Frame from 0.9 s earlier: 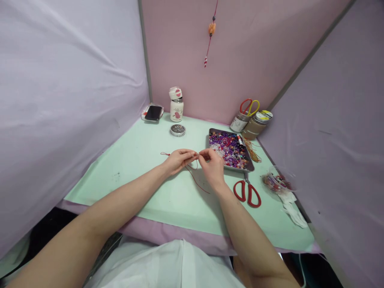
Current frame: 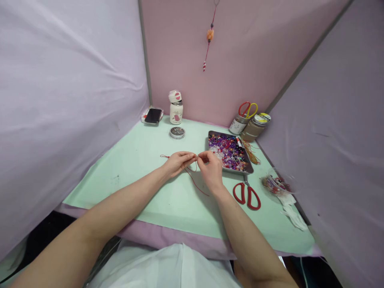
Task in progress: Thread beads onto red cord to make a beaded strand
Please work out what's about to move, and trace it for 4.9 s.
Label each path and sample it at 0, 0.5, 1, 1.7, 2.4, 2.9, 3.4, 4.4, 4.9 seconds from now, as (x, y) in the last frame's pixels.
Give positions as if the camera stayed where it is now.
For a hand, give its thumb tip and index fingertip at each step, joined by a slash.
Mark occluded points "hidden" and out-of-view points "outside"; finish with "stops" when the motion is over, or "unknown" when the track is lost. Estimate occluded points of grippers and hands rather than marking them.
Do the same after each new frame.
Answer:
right hand: (200, 157)/(198, 158) (199, 157)/(198, 157) (199, 157)/(198, 157) (199, 156)/(199, 157) (199, 157)/(199, 158) (199, 158)/(198, 159) (198, 159)/(199, 160) (212, 168)/(207, 167) (213, 162)/(210, 161)

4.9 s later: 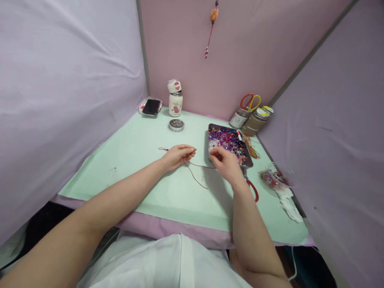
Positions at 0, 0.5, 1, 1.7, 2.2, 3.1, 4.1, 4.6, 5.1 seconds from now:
red cord with beads: (187, 163) (179, 156) (178, 155) (193, 158) (199, 157) (190, 165) (188, 162) (188, 164) (188, 166)
left hand: (194, 149)/(195, 149) (184, 140)/(183, 137) (182, 136)/(179, 136) (214, 141)/(219, 139) (205, 151)/(206, 153) (198, 163)/(199, 166) (193, 158)/(194, 155) (191, 156)/(193, 157) (192, 157)/(194, 158)
right hand: (212, 156)/(209, 154) (215, 160)/(210, 159) (212, 167)/(209, 168) (204, 160)/(201, 161) (206, 157)/(203, 158) (212, 159)/(209, 157) (213, 140)/(210, 140) (202, 154)/(201, 153) (199, 155)/(199, 154)

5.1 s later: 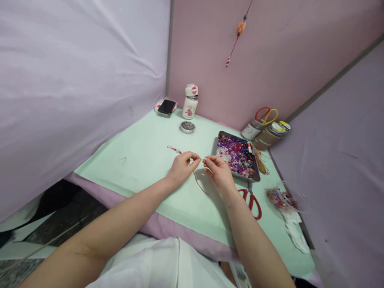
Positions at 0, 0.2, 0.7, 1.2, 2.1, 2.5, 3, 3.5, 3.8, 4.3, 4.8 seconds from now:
red cord with beads: (194, 168) (194, 168) (194, 168) (194, 169) (196, 165) (196, 165) (195, 157) (198, 167) stops
left hand: (199, 160)/(200, 161) (198, 160)/(200, 162) (198, 161)/(200, 162) (201, 160)/(202, 161) (201, 161)/(202, 160) (201, 163)/(204, 162) (189, 161)/(196, 150) (198, 164)/(202, 169) (200, 156)/(204, 156) (202, 161)/(200, 163) (201, 162)/(200, 163)
right hand: (206, 159)/(206, 158) (205, 160)/(207, 158) (204, 161)/(206, 159) (203, 161)/(205, 160) (209, 158)/(206, 161) (212, 157)/(209, 158) (226, 153)/(223, 155) (217, 156)/(215, 159) (208, 160)/(205, 162) (207, 160)/(206, 164) (204, 161)/(204, 165)

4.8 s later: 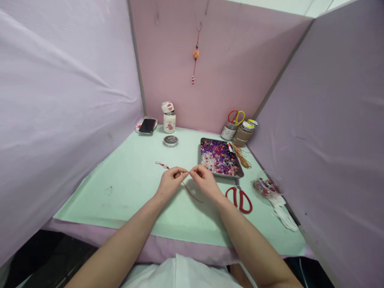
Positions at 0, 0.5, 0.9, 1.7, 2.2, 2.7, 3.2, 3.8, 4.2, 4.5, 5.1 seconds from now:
small red bead: hidden hidden hidden (194, 168) (188, 170) (187, 171) (187, 171) (188, 171) hidden hidden hidden
left hand: (188, 173)/(187, 174) (186, 173)/(186, 175) (186, 171)/(185, 174) (183, 168)/(183, 171) (184, 170)/(184, 171) (185, 170)/(184, 173) (184, 171)/(184, 173) (186, 171)/(187, 172) (188, 173)/(189, 171) (187, 174)/(188, 173) (178, 173)/(183, 168)
right hand: (190, 171)/(191, 175) (222, 152)/(218, 153) (214, 150)/(212, 151) (197, 165)/(196, 164) (191, 169)/(190, 168) (190, 170)/(189, 169) (189, 171)/(189, 169) (190, 170)/(190, 170) (191, 170)/(190, 173) (195, 169)/(194, 173) (208, 164)/(206, 167)

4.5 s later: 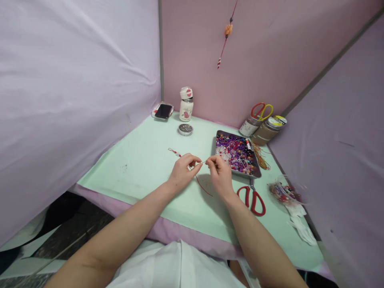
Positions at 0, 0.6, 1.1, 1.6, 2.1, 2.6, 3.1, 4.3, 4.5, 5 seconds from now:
red cord with beads: (196, 170) (193, 162) (191, 168) (195, 172) (194, 170) (194, 171) (196, 183) (195, 173) stops
left hand: (201, 164)/(201, 163) (190, 162)/(196, 157) (194, 159)/(196, 160) (202, 166)/(202, 163) (200, 164)/(202, 160) (200, 163)/(200, 162) (194, 170)/(201, 169) (203, 166)/(203, 167) stops
right hand: (210, 160)/(208, 164) (226, 156)/(223, 160) (214, 159)/(214, 152) (208, 160)/(204, 161) (204, 161)/(204, 160) (202, 161)/(204, 161) (196, 167)/(193, 165) (212, 157)/(212, 157) (212, 157)/(211, 154) (203, 162)/(202, 165)

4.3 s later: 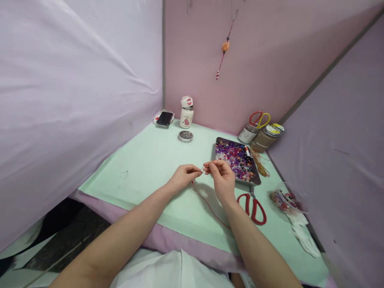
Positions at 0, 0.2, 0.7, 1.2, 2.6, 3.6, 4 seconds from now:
right hand: (212, 164)/(211, 164) (211, 163)/(210, 161) (202, 169)/(202, 172) (203, 168)/(202, 171) (204, 170)/(203, 171) (204, 170)/(202, 171) (206, 167)/(204, 167)

